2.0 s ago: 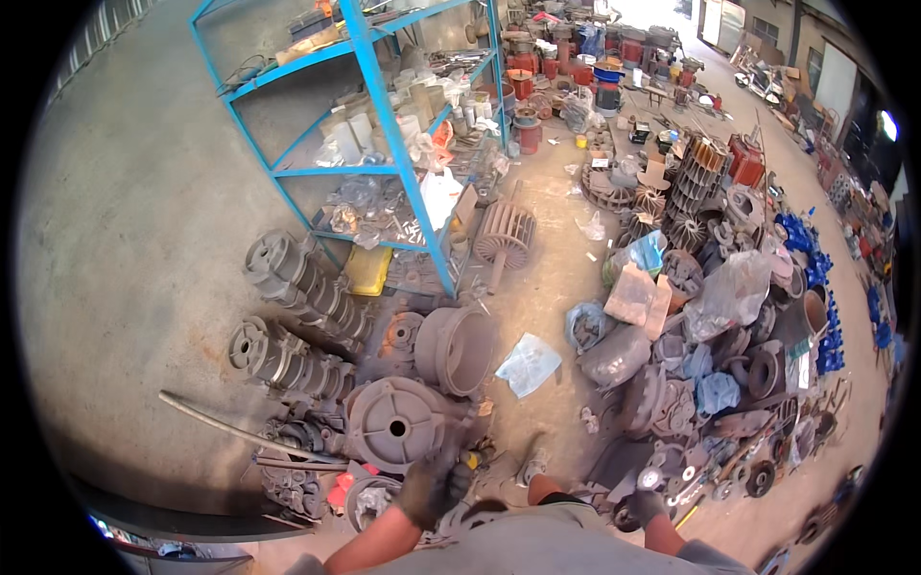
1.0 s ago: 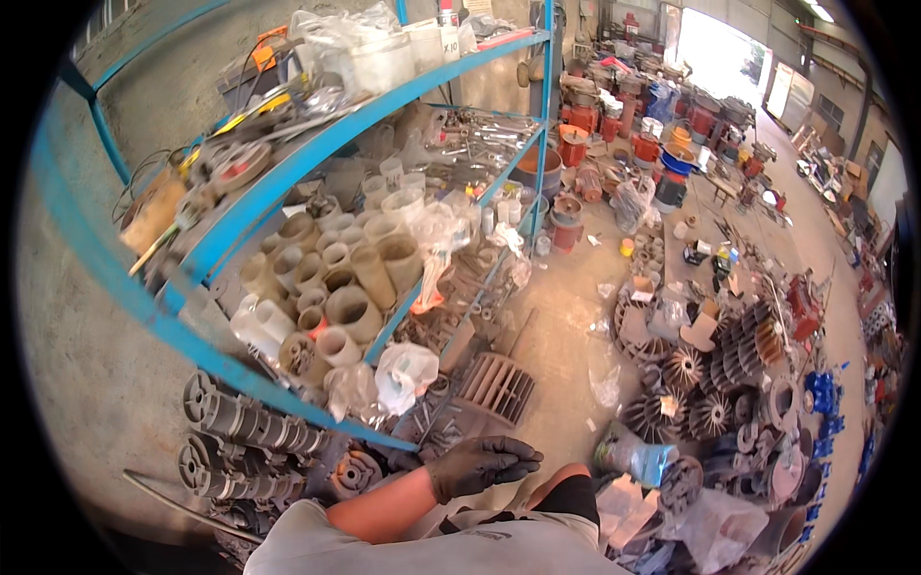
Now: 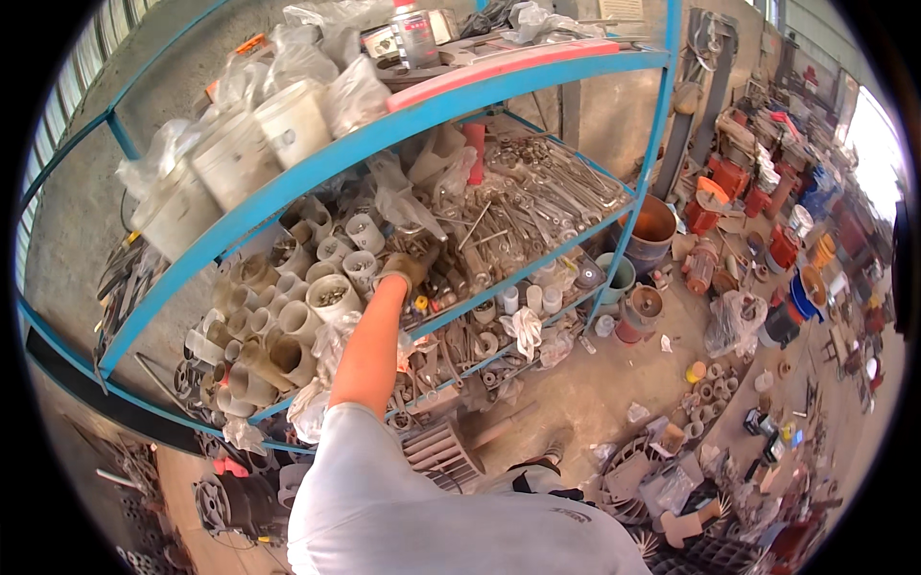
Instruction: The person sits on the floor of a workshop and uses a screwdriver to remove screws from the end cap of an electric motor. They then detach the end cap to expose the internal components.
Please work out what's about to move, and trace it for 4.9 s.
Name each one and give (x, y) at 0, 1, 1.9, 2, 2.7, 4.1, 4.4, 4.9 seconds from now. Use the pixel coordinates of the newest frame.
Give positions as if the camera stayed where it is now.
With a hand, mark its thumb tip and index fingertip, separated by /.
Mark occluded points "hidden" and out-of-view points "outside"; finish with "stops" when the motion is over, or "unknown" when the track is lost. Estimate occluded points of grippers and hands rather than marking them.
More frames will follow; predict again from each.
black-handled circlip pliers: hidden hidden (736, 342) (735, 334) (794, 285) hidden hidden hidden
left hand: (434, 266)/(421, 256) (391, 215)/(376, 217) (730, 337)/(718, 351) (732, 328)/(722, 341) (787, 267)/(787, 271) (881, 305)/(881, 306) (889, 303)/(890, 306) (895, 297)/(896, 301)
right hand: (660, 538)/(662, 537) (708, 441)/(707, 439) (745, 339)/(733, 336) (746, 334)/(735, 330) (799, 302)/(791, 304) unknown

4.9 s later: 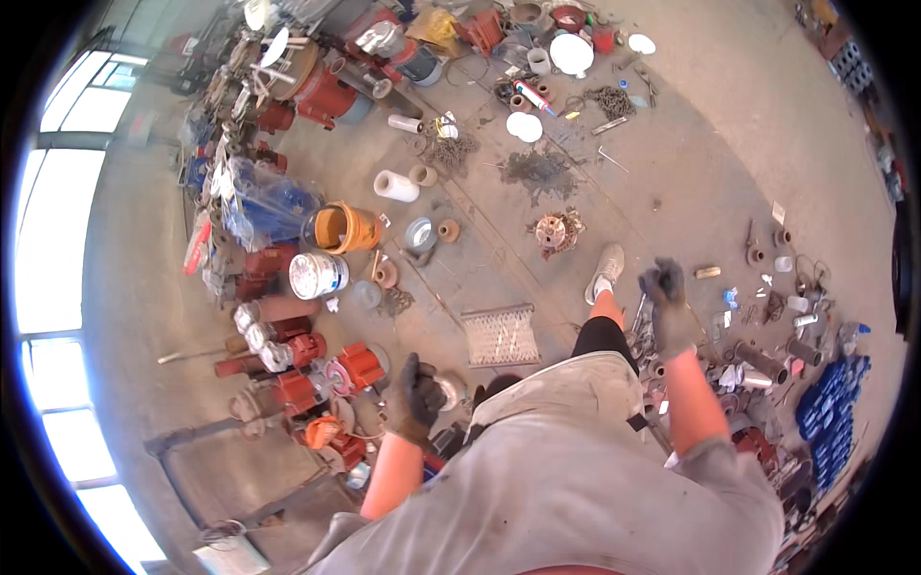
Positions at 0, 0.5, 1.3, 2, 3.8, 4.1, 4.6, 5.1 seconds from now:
black-handled circlip pliers: (655, 287) (613, 128) (571, 202) (567, 219) (554, 223) stops
left hand: (414, 356)/(427, 378) (535, 228)/(531, 241) (521, 206)/(520, 205) (549, 235)/(547, 226) stops
right hand: (654, 280)/(659, 264) (607, 124)/(603, 122) (568, 198)/(569, 203) (570, 210)/(568, 205) (557, 215)/(563, 204) (559, 210)/(563, 196) (555, 213)/(559, 197) (553, 216)/(558, 210)

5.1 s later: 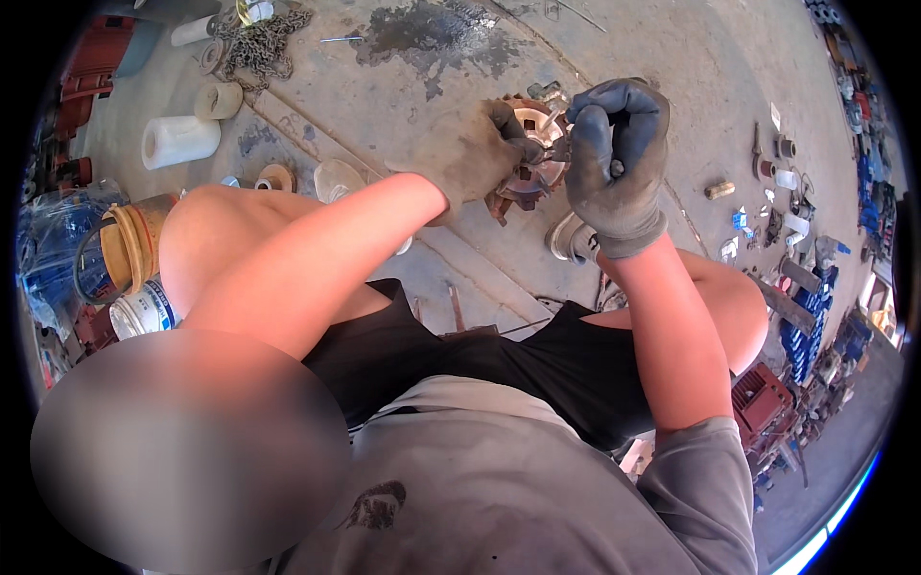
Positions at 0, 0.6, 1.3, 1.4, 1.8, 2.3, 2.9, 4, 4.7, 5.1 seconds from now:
black-handled circlip pliers: (578, 144) (575, 146) (581, 146) (582, 145) (584, 147) (580, 146) (578, 137) (588, 125) (611, 137) (606, 154)
left hand: (532, 149)/(509, 150) (541, 149)/(508, 148) (535, 170)/(525, 150) (534, 164)/(525, 147) (533, 158)/(525, 144) (533, 159)/(526, 143) (514, 161)/(522, 128) (463, 80)/(467, 65) (479, 84)/(475, 61) (462, 94)/(464, 77)
right hand: (583, 112)/(606, 94) (598, 118)/(616, 106) (630, 119)/(635, 88) (629, 118)/(633, 86) (631, 123)/(634, 92) (622, 116)/(619, 101) (568, 112)/(578, 92) (558, 130)/(558, 115) (555, 135)/(553, 120) (543, 149)/(540, 134)

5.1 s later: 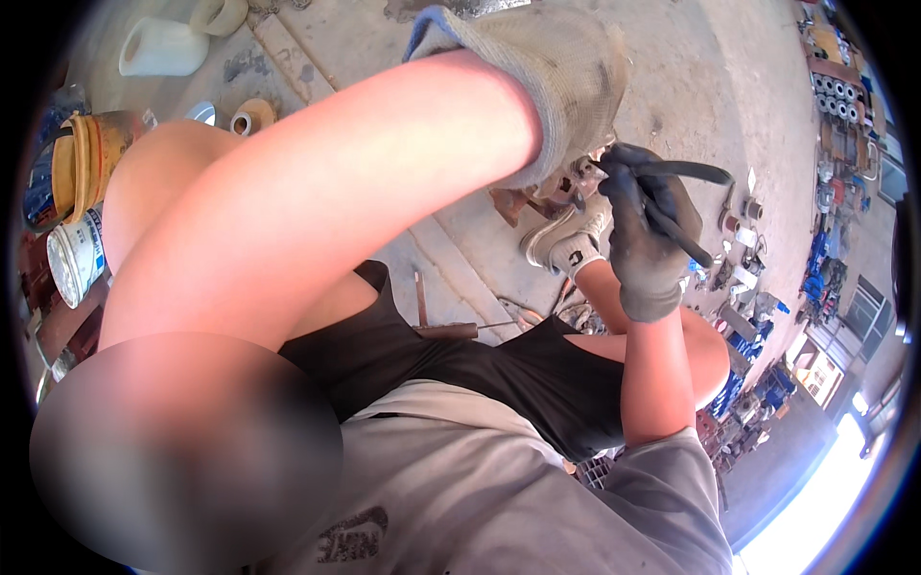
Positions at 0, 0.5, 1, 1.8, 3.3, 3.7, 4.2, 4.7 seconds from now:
black-handled circlip pliers: (662, 191) (655, 217) (637, 193) (650, 196) (632, 189) (658, 176) (653, 169) (643, 160)
left hand: (575, 92)/(570, 74) (559, 192)/(558, 136) (549, 184)/(547, 129) (545, 180)/(540, 118) (516, 166)/(518, 135) (519, 166)/(519, 135) (515, 162)/(517, 129) (513, 162)/(509, 134)
right hand: (604, 167)/(606, 152) (626, 195)/(632, 178) (622, 179)/(623, 159) (618, 176)/(621, 160) (604, 175)/(607, 155) (621, 156)/(621, 137) (619, 156)/(621, 140) (615, 152)/(614, 133)

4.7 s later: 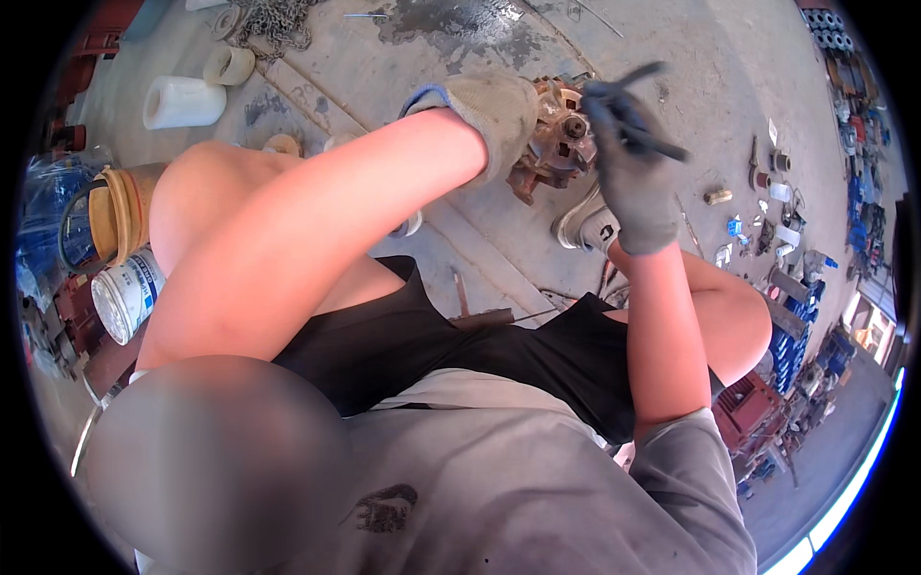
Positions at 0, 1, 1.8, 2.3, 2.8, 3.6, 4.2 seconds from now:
black-handled circlip pliers: (627, 109) (634, 134) (664, 134) (632, 122) (665, 128) (558, 359) hidden
left hand: (512, 142)/(504, 118) (522, 140)/(517, 96) (561, 159)/(544, 129) (543, 157)/(526, 120) (551, 127)/(545, 95) (540, 46)/(546, 57) (162, 99)/(184, 65)
right hand: (597, 107)/(594, 91) (609, 130)/(606, 117) (644, 131)/(639, 127) (614, 124)/(608, 115) (659, 144)/(659, 128) (577, 349)/(575, 347) (603, 328)/(605, 330)

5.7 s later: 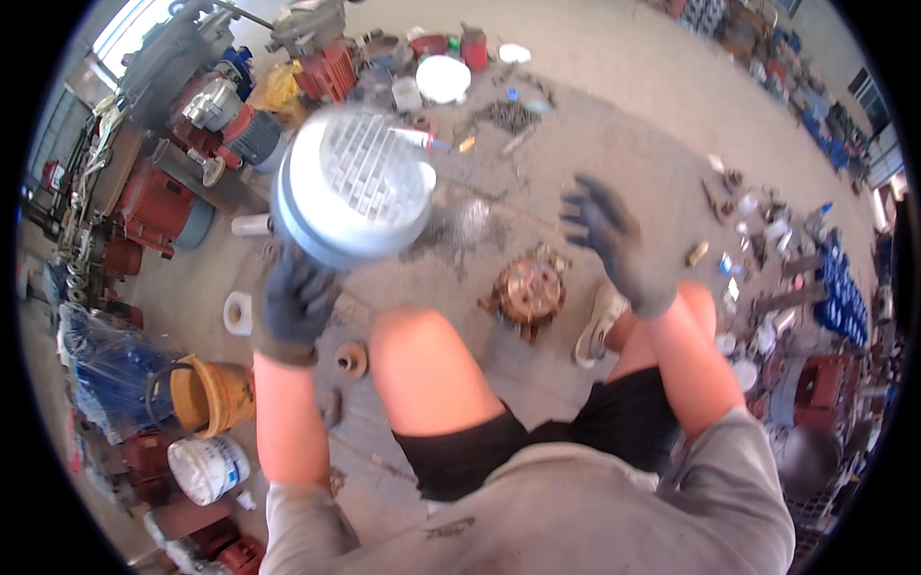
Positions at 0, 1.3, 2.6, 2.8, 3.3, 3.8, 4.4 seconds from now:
silver vented motor end cap: (353, 187) (532, 284) stops
green and yellow screwdriver: hidden hidden hidden (546, 87) (546, 87) (557, 105) (607, 206)
left hand: (294, 243)/(303, 242) (477, 258)/(485, 292) (494, 240)/(502, 241) (480, 235)/(488, 240) (489, 254)/(493, 264) (476, 251)/(476, 253) (474, 249)/(499, 276)
right hand: (588, 202)/(578, 179) (581, 276)/(569, 273) (570, 132)/(578, 110) (564, 151)/(582, 142) (559, 101)/(564, 112) (547, 97)/(549, 101) (638, 210)/(621, 204)

